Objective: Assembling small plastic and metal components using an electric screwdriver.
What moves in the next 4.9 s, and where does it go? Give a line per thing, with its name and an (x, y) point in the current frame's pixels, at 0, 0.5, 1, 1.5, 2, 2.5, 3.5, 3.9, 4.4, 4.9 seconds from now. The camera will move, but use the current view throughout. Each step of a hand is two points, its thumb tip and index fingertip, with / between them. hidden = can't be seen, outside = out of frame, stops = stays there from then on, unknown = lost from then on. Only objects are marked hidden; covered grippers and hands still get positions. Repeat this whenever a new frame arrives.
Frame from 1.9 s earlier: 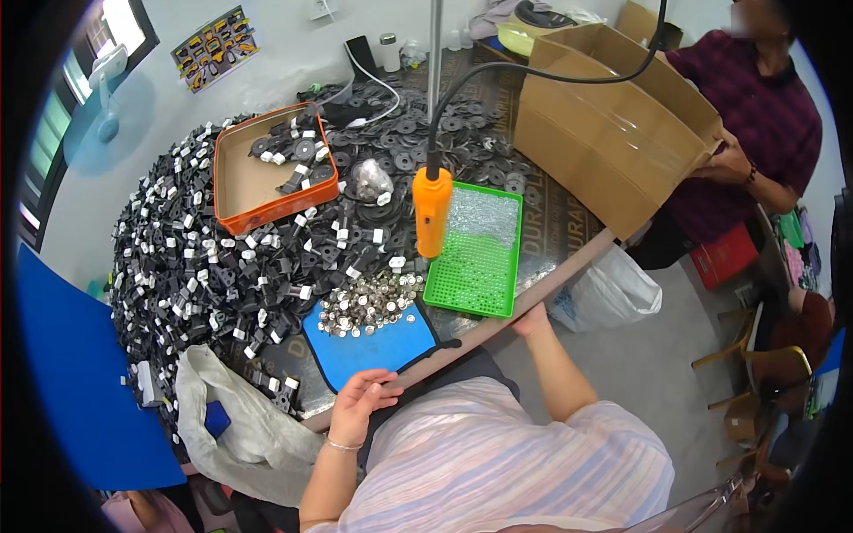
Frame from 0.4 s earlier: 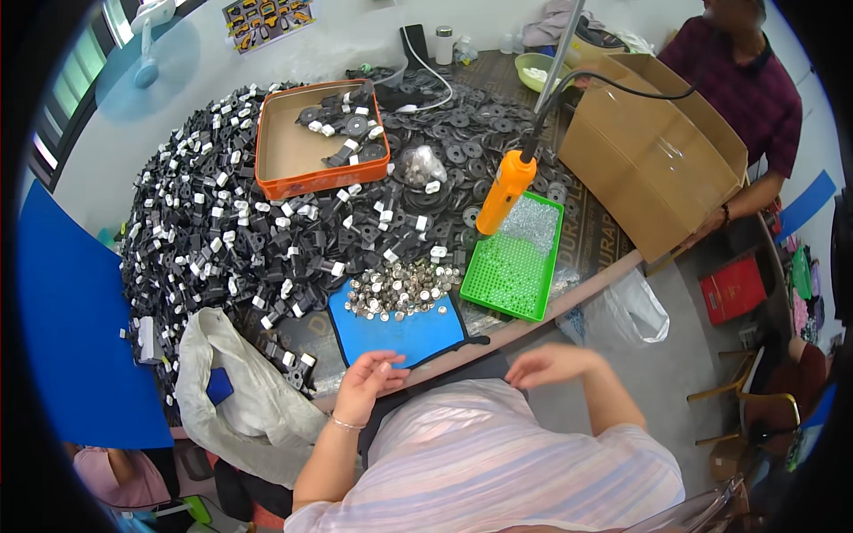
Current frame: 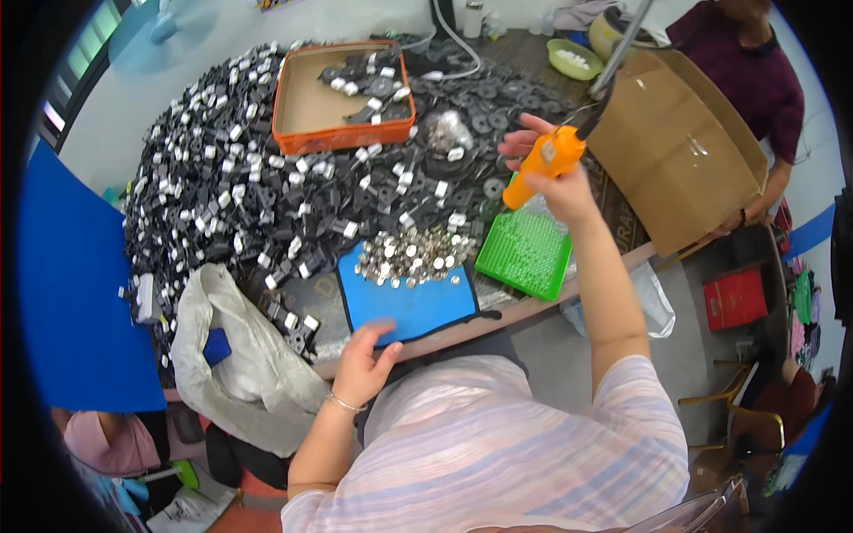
orange electric screwdriver: (544, 167) (552, 187) (628, 259) (640, 224) (534, 166) stops
left hand: (398, 347)/(391, 328) (460, 307)/(465, 274) (417, 279)/(416, 250) (422, 223)/(428, 214) (412, 321)/(404, 293) (412, 326)/(399, 307) (416, 328)/(400, 304) (410, 333)/(396, 314) (421, 325)/(411, 280) (416, 319)/(386, 292)
right hand: (523, 179)/(523, 118) (583, 161)/(536, 128) (635, 297)/(624, 245) (626, 229)/(653, 208) (448, 290)/(450, 281) (453, 286)/(452, 279) (413, 305)/(422, 288) (420, 204)/(419, 197) (416, 291)/(413, 283) (408, 293)/(405, 278)

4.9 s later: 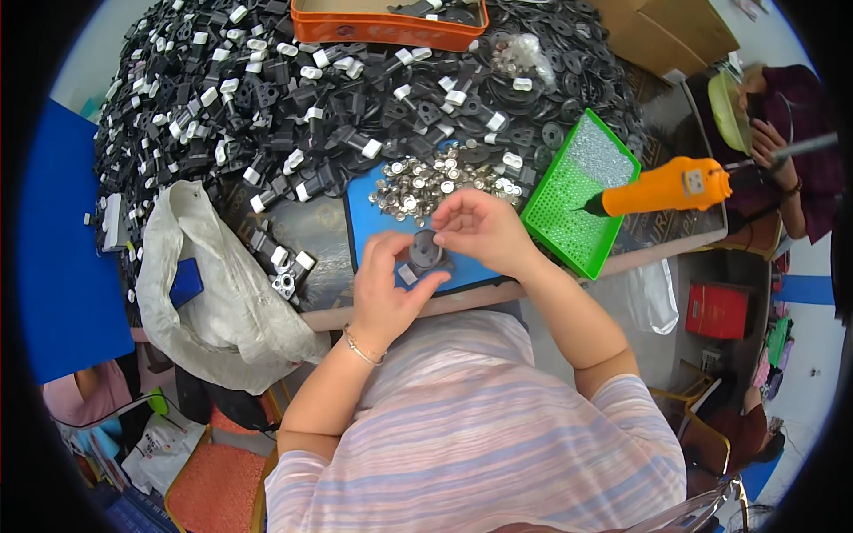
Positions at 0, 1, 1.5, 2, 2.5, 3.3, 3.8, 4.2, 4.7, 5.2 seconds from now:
black bracket with white tip: (359, 141) (359, 141) (359, 141) (359, 141) (359, 141) (359, 141) (363, 143) (348, 143) (376, 244) (381, 244)
left hand: (442, 273)/(413, 237) (443, 270)/(420, 249) (436, 268)/(415, 248) (439, 266)/(419, 239) (438, 272)/(423, 239) (395, 238)/(372, 197) (366, 174)/(367, 146) (346, 152)/(343, 134) (363, 248)/(352, 235) (377, 263)/(362, 239)
right hand: (437, 239)/(436, 220) (453, 278)/(427, 230) (446, 283)/(426, 229) (446, 281)/(427, 222) (445, 283)/(427, 226) (569, 314)/(557, 264) (480, 230)/(474, 195) (431, 163)/(436, 141) (420, 211)/(412, 203) (398, 227)/(395, 219)

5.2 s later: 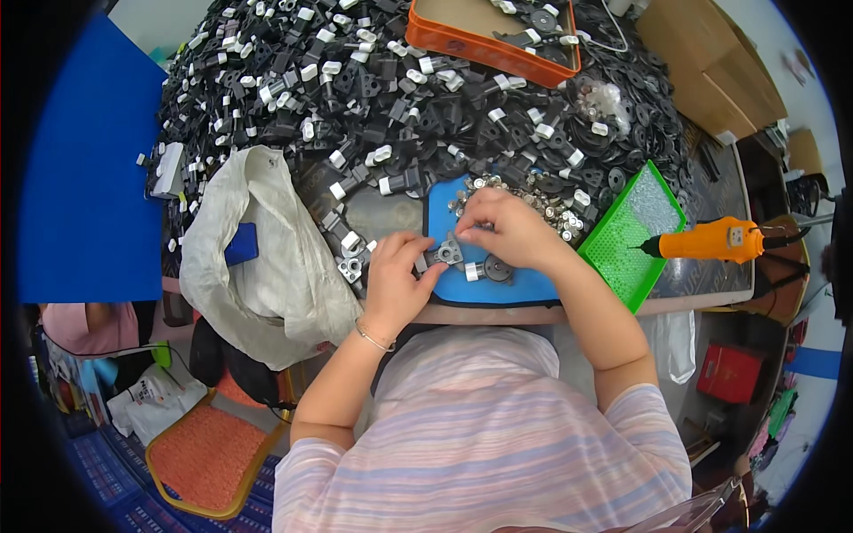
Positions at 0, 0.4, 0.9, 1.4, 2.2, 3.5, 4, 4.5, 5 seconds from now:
black bracket with white tip: (403, 183) (403, 183) (403, 183) (403, 183) (435, 217) (428, 226) (438, 221) stops
left hand: (439, 268)/(430, 242) (441, 270)/(434, 250) (441, 270)/(435, 252) (433, 256)/(424, 237) (426, 230)/(420, 207) (430, 237)/(426, 219) (422, 203)/(427, 178) (448, 184)/(444, 171) (442, 171)/(435, 150)
right hand: (466, 237)/(464, 230) (452, 256)/(443, 242) (454, 255)/(444, 234) (468, 236)/(465, 218) (452, 217)/(457, 201) (446, 217)/(445, 203) (468, 208)/(476, 185) (510, 207)/(514, 174) (534, 237)/(530, 215)

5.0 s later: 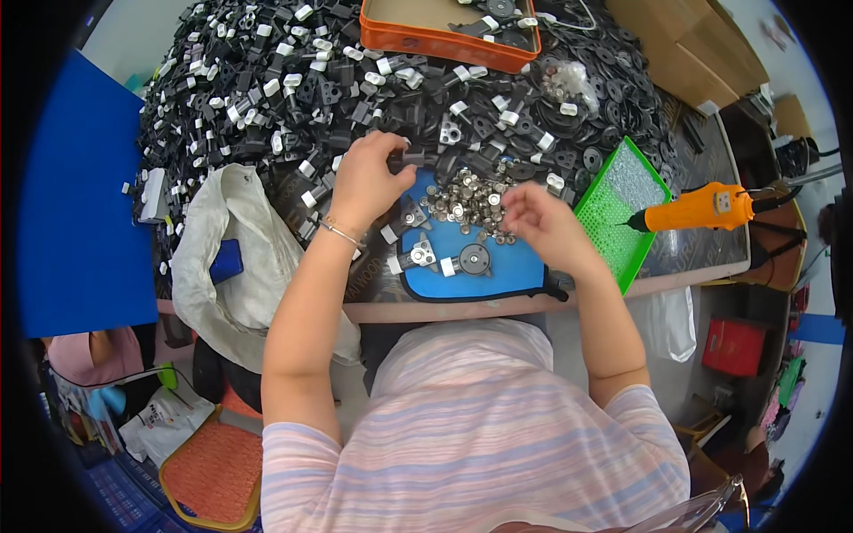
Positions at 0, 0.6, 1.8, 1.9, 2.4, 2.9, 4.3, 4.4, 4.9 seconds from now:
black bracket with white tip: (412, 159) (453, 275) (520, 271) (520, 270) (517, 263) (517, 263) (516, 271) stops
left hand: (410, 170)/(402, 150) (452, 295)/(446, 269) (514, 288)/(518, 246) (513, 288)/(517, 247) (511, 286)/(506, 247) (490, 255)/(484, 229) (490, 284)/(490, 252) (494, 284)/(494, 252) (498, 276)/(499, 245)
right hand: (510, 226)/(504, 204) (491, 270)/(485, 253) (524, 261)/(529, 245) (524, 260)/(529, 246) (533, 178)/(527, 167) (533, 179)/(530, 172) (500, 278)/(529, 251) (501, 279)/(529, 252) (544, 238)/(557, 214)

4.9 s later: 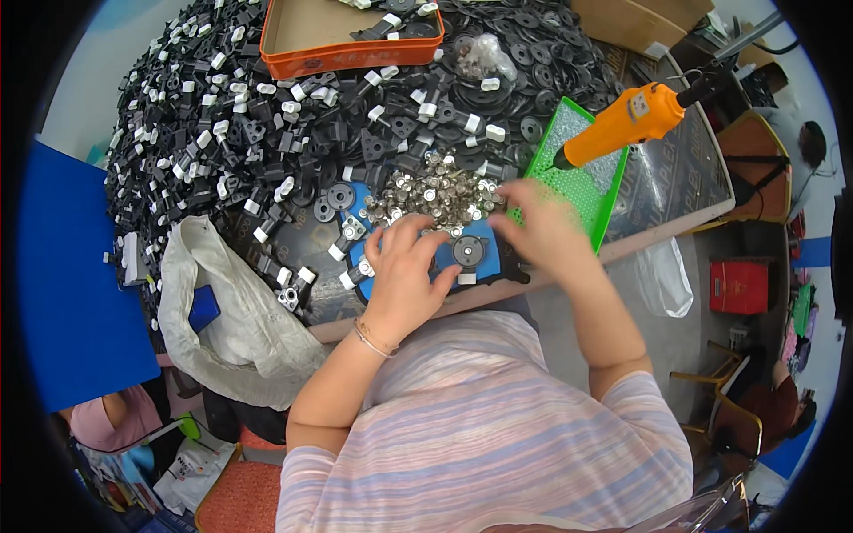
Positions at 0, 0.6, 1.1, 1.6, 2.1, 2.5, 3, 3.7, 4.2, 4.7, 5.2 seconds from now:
black plastic disc: hidden hidden (518, 150) (521, 143) (454, 204) (419, 282) (390, 260) (356, 233) (355, 232) stops
left hand: (452, 271)/(445, 240) (443, 273)/(434, 245) (441, 271)/(429, 246) (430, 267)/(417, 243) (423, 259)/(415, 238) (412, 274)/(404, 268) (407, 250)/(402, 242) (344, 223)/(343, 220) (367, 244)/(346, 223) (357, 240)/(333, 219) (347, 245)/(329, 231)
right hand: (493, 223)/(502, 195) (525, 165)/(530, 146) (516, 167)/(522, 136) (522, 150)/(521, 143) (480, 213)/(471, 208) (440, 306)/(436, 291) (434, 292)/(428, 244) unknown

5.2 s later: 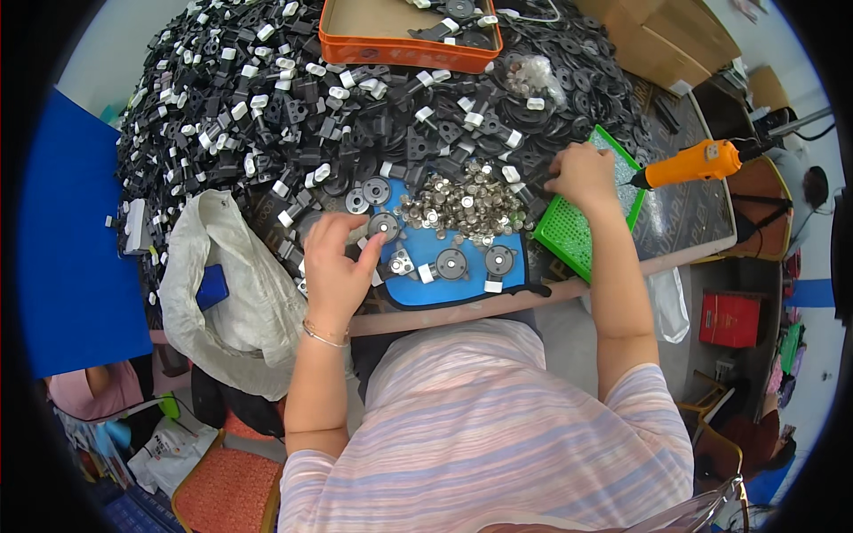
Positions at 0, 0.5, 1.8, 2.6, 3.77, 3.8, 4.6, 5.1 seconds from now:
orange electric screwdriver: (690, 164) (690, 164) (690, 164) (690, 164) (678, 224) (676, 225) (691, 238) (657, 224)
green screw tray: (590, 207) (590, 207) (590, 207) (590, 207) (590, 207) (590, 207) (581, 191) (563, 178)
black plastic disc: hidden (445, 254) (395, 268) (400, 265) (395, 262) (395, 262) hidden hidden
left hand: (380, 240)/(363, 223) (437, 289)/(415, 252) (413, 284)/(386, 255) (415, 287)/(401, 249) (532, 238)/(543, 215) (522, 239)/(532, 215) (526, 225)/(521, 226) (490, 194)/(495, 194)
right hand: (554, 186)/(558, 178) (455, 253)/(455, 233) (477, 271)/(476, 240) (508, 283)/(521, 254) (671, 225)/(691, 201) (662, 228)/(684, 202) (677, 226)/(698, 209) (636, 217)/(658, 196)

